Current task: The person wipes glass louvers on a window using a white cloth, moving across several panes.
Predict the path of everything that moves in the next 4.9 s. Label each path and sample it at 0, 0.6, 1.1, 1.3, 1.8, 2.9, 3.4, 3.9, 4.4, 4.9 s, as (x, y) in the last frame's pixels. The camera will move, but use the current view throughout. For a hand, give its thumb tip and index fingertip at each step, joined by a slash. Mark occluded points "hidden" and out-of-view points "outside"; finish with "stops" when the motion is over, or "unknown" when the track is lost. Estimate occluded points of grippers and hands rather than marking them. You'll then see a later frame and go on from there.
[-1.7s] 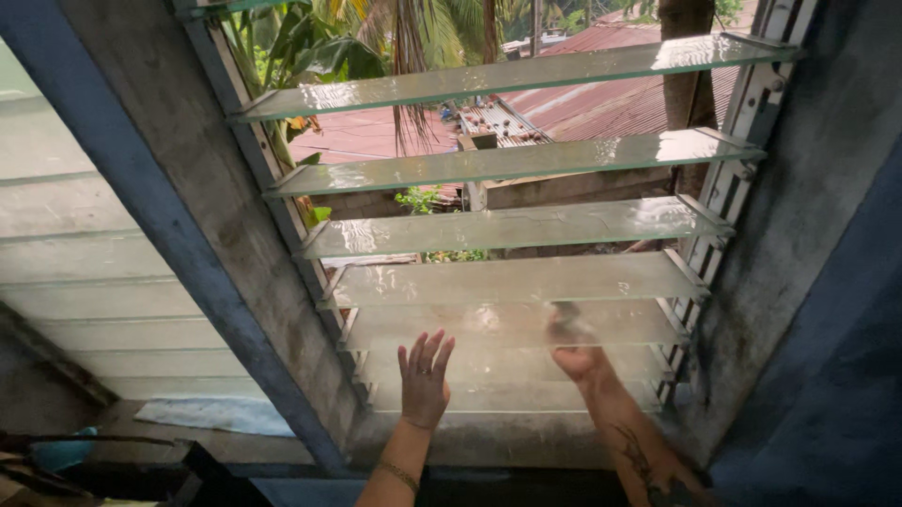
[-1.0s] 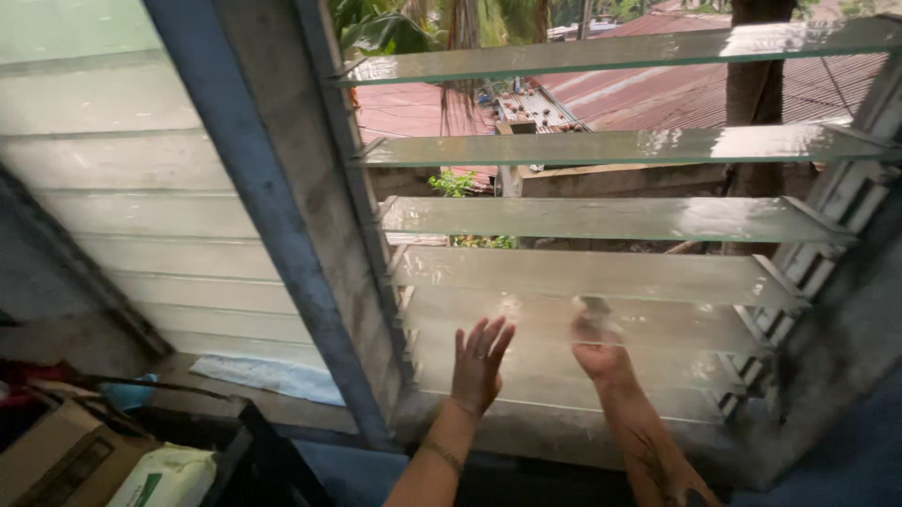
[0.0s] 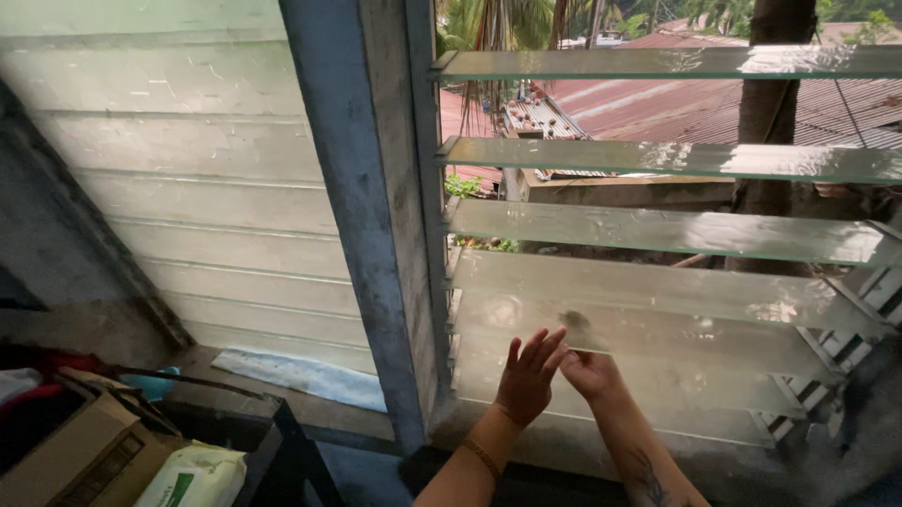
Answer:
small crumpled white cloth: (575, 325) (554, 316) (560, 317) (556, 313) (526, 310) (736, 374) (698, 377) (737, 372) (606, 350) (727, 376)
right hand: (582, 324)/(572, 316) (569, 320)/(561, 320) (567, 321)/(554, 319) (575, 310)/(561, 308) (565, 309)/(552, 304) (739, 351)/(726, 346) (723, 400)/(711, 384) (750, 352)/(747, 349) (628, 368)/(623, 352) (742, 366)/(748, 360)

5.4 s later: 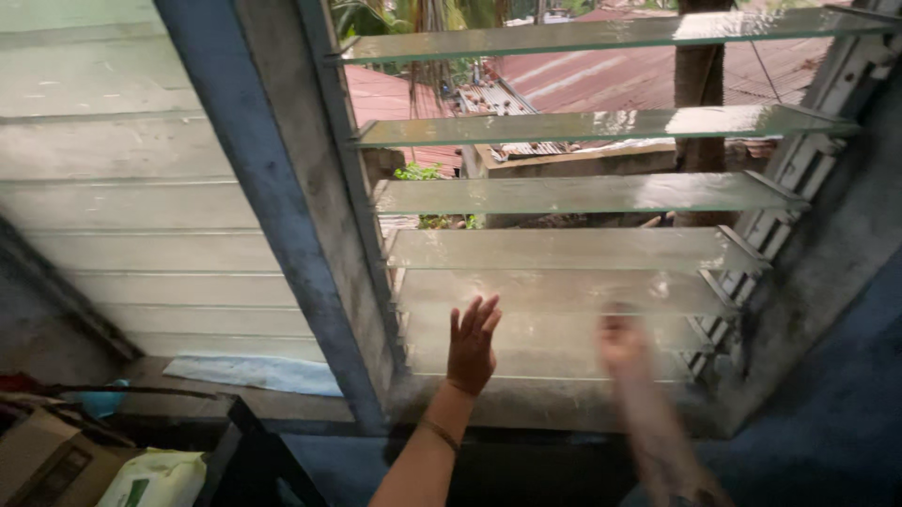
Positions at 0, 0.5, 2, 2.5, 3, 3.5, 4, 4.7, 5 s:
small crumpled white cloth: (617, 314) (637, 298) (435, 294) (438, 298) (422, 315) (543, 313) (442, 302) (599, 292) (520, 282)
left hand: (482, 336)/(497, 311) (479, 337)/(496, 314) (408, 338)/(409, 312) (405, 339)/(402, 309) (404, 334)/(391, 305) (402, 342)/(400, 307) (400, 344)/(394, 311) (405, 342)/(407, 315) (404, 341)/(406, 316)
right hand: (634, 303)/(626, 299) (642, 294)/(639, 290) (432, 288)/(424, 277) (428, 284)/(420, 275) (433, 320)/(425, 320) (538, 329)/(531, 317) (455, 319)/(443, 324) (602, 307)/(604, 299) (529, 291)/(529, 287)

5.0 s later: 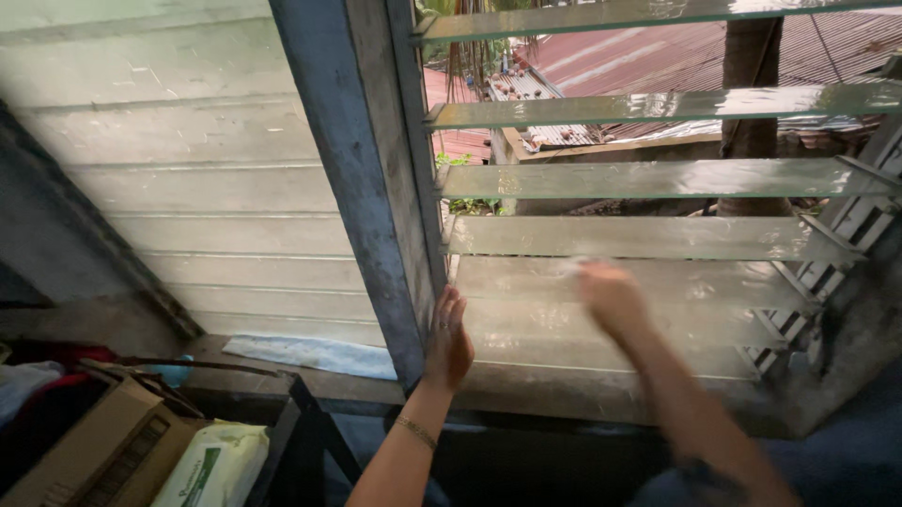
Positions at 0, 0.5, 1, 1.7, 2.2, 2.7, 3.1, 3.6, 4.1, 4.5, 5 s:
small crumpled white cloth: (575, 269) (521, 263) (748, 282) (612, 284) (725, 317) (709, 316) (543, 274) (535, 278) (543, 302) (765, 330) (553, 313)
left hand: (456, 324)/(462, 299) (455, 322)/(463, 295) (458, 322)/(461, 292) (459, 321)/(463, 294) (456, 324)/(465, 292) (458, 320)/(468, 288) (452, 319)/(468, 288) (456, 320)/(468, 292) (453, 320)/(468, 291) (463, 329)/(465, 295) (483, 355)/(488, 315)
right hand: (584, 279)/(584, 274) (531, 269)/(532, 272) (756, 304)/(755, 300) (637, 280)/(631, 271) (738, 298)/(738, 291) (722, 306)/(720, 299) (557, 264)/(548, 255) (539, 263)/(535, 256) (558, 309)/(547, 303) (764, 343)/(768, 331) (552, 332)/(551, 328)

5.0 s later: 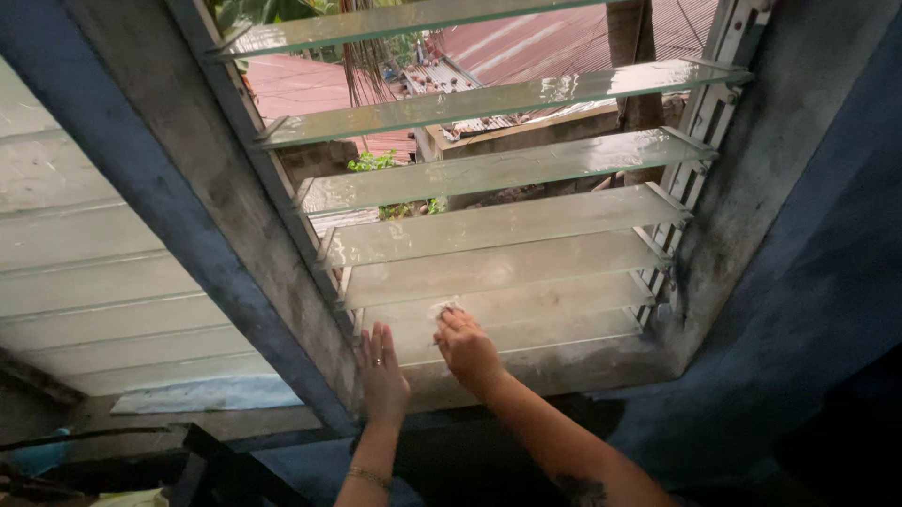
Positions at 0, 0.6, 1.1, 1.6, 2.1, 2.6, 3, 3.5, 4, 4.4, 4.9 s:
small crumpled white cloth: (444, 311) (561, 290) (592, 267) (562, 287) (490, 296) (531, 279) (598, 263) (595, 260) (582, 283) (504, 314) (578, 297)
right hand: (444, 330)/(445, 325) (550, 302)/(554, 301) (579, 273)/(580, 266) (564, 284)/(565, 289) (495, 296)/(493, 295) (522, 287)/(523, 273) (586, 266)/(590, 266) (583, 263)/(586, 264) (588, 285)/(585, 286) (520, 317)/(516, 318) (586, 303)/(583, 300)

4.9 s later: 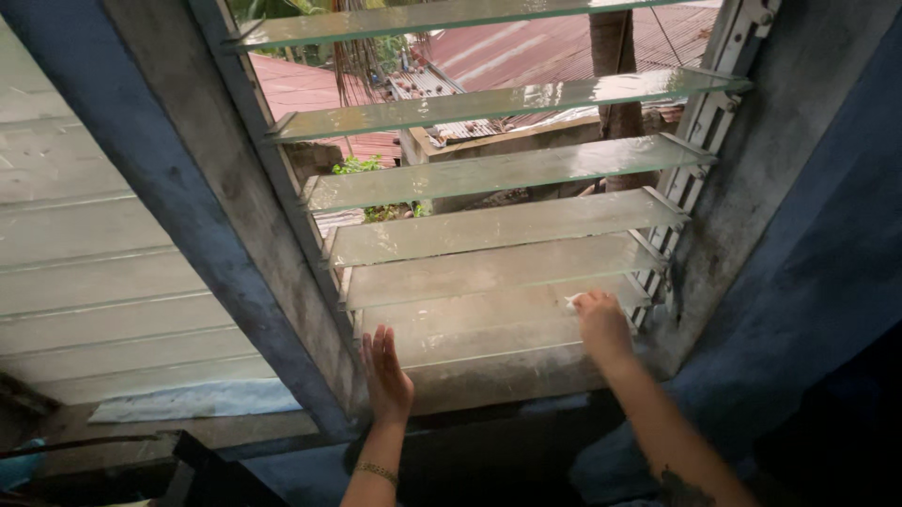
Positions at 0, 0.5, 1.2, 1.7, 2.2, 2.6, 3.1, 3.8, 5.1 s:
small crumpled white cloth: (575, 301) (598, 291) (579, 276) (620, 267) (612, 283) (445, 302) (421, 304) (383, 308) hidden
left hand: (391, 365)/(388, 329) (390, 362)/(387, 332) (390, 364)/(385, 331) (391, 367)/(387, 331) (390, 368)/(387, 329) (390, 367)/(385, 327) (376, 369)/(383, 337) (364, 368)/(369, 344) (368, 363)/(369, 345)
right hand: (583, 307)/(580, 304) (600, 296)/(602, 297) (584, 279)/(583, 269) (609, 275)/(610, 276) (625, 287)/(616, 281) (455, 309)/(456, 306) (580, 291)/(584, 293) (382, 316)/(382, 317) (490, 290)/(488, 281)

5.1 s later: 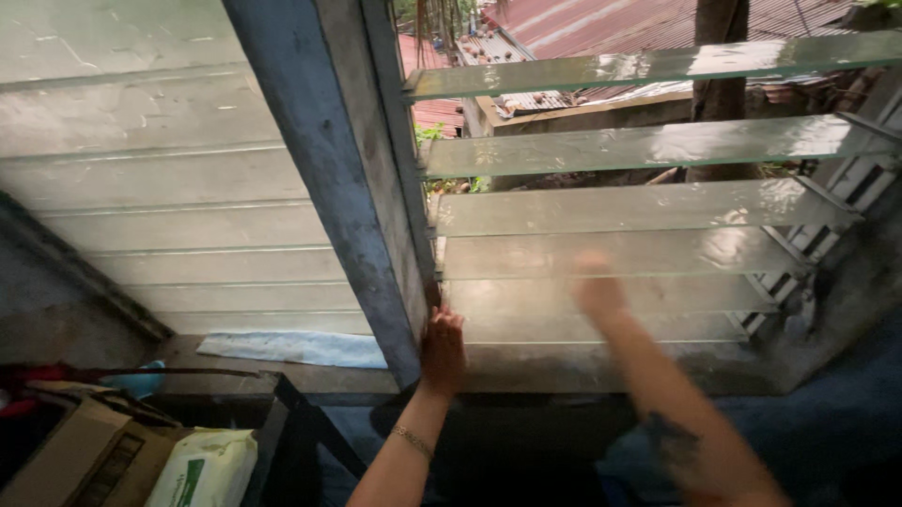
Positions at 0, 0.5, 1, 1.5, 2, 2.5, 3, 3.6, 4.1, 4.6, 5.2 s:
small crumpled white cloth: hidden hidden hidden (699, 294) (724, 298) (704, 302) (596, 279) (483, 282) (496, 290) (528, 308) (471, 301)
left hand: (456, 332)/(460, 314) (454, 332)/(462, 309) (449, 331)/(462, 312) (452, 330)/(464, 310) (454, 330)/(464, 311) (452, 332)/(463, 311) (450, 333)/(457, 311) (454, 332)/(460, 308) (451, 333)/(456, 314) (448, 339)/(446, 310) (447, 325)/(441, 302)
right hand: (579, 270)/(577, 261) (527, 290)/(526, 286) (671, 280)/(679, 281) (693, 295)/(688, 293) (717, 298)/(714, 297) (703, 313)/(689, 304) (606, 287)/(604, 290) (494, 291)/(487, 288) (505, 295)/(494, 291) (523, 324)/(519, 318) (476, 316)/(470, 313)

